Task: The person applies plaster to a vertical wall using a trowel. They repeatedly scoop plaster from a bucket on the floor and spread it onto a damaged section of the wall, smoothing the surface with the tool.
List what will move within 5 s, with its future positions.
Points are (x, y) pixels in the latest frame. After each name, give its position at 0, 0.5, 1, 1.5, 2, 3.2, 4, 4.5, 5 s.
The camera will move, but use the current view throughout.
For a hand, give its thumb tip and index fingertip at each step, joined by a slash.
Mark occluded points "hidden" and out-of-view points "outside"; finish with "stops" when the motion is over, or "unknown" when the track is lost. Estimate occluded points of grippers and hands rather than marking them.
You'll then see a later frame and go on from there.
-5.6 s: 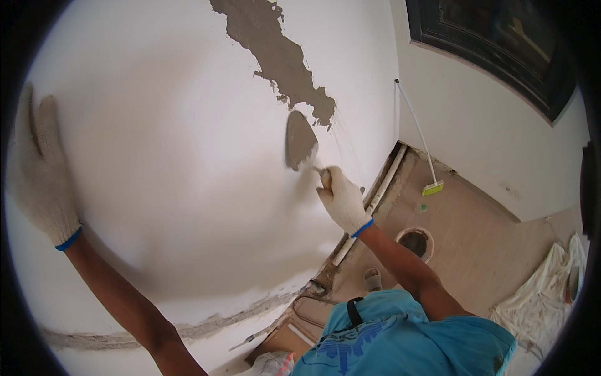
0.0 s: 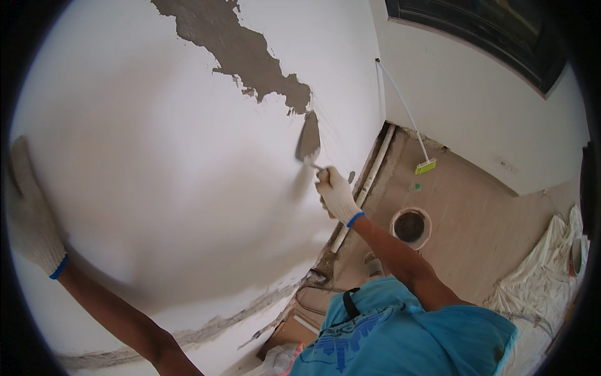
pointed metal trowel with wooden handle: (309, 147) (301, 108) (301, 109) (295, 108) (301, 109) (386, 185) (449, 259) (451, 247) (430, 193)
right hand: (320, 185)/(321, 179) (312, 155)/(317, 150) (313, 156)/(319, 148) (304, 158)/(313, 151) (309, 160)/(317, 151) (395, 213)/(400, 202) (446, 279)/(450, 274) (450, 265)/(450, 256) (432, 220)/(431, 202)

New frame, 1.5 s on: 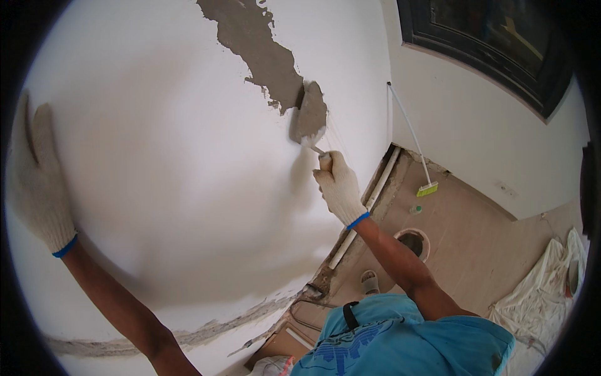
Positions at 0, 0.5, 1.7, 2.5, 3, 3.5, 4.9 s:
pointed metal trowel with wooden handle: (312, 123) (318, 124) (389, 205) (446, 280) (448, 269) (431, 214) (285, 41)
right hand: (316, 172)/(324, 166) (321, 174)/(329, 166) (396, 232)/(401, 221) (441, 299)/(445, 295) (446, 286)/(446, 277) (432, 240)/(431, 223) (335, 107)/(331, 58)

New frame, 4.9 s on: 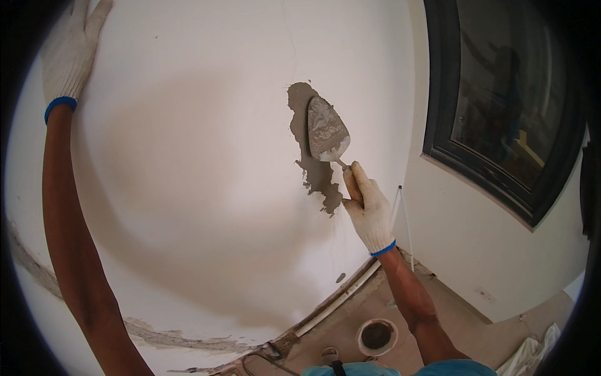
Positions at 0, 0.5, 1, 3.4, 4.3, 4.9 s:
pointed metal trowel with wooden handle: (330, 138) (335, 153) (331, 159) (354, 152) (396, 305) (394, 357)
right hand: (347, 201)/(357, 163) (352, 210)/(360, 176) (347, 216)/(356, 183) (384, 218)/(391, 180) (402, 332)/(403, 321) (398, 374)/(404, 365)

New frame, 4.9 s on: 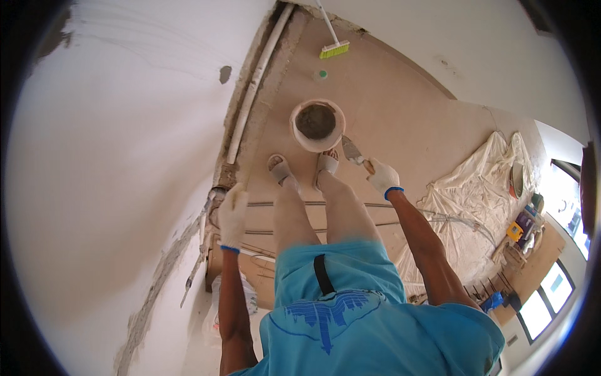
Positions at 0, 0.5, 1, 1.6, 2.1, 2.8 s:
pointed metal trowel with wooden handle: (353, 152) (327, 133) (319, 143) (335, 136) (338, 129) (349, 132)
left hand: (244, 194)/(240, 186) (292, 151)/(287, 150) (295, 141)/(291, 142) (299, 127)/(296, 122) (293, 119)/(289, 115) (296, 116)/(291, 113)
right hand: (368, 177)/(370, 162) (342, 162)/(348, 146) (337, 163)/(336, 156) (359, 163)/(357, 143) (364, 139)/(351, 130) (374, 141)/(361, 132)

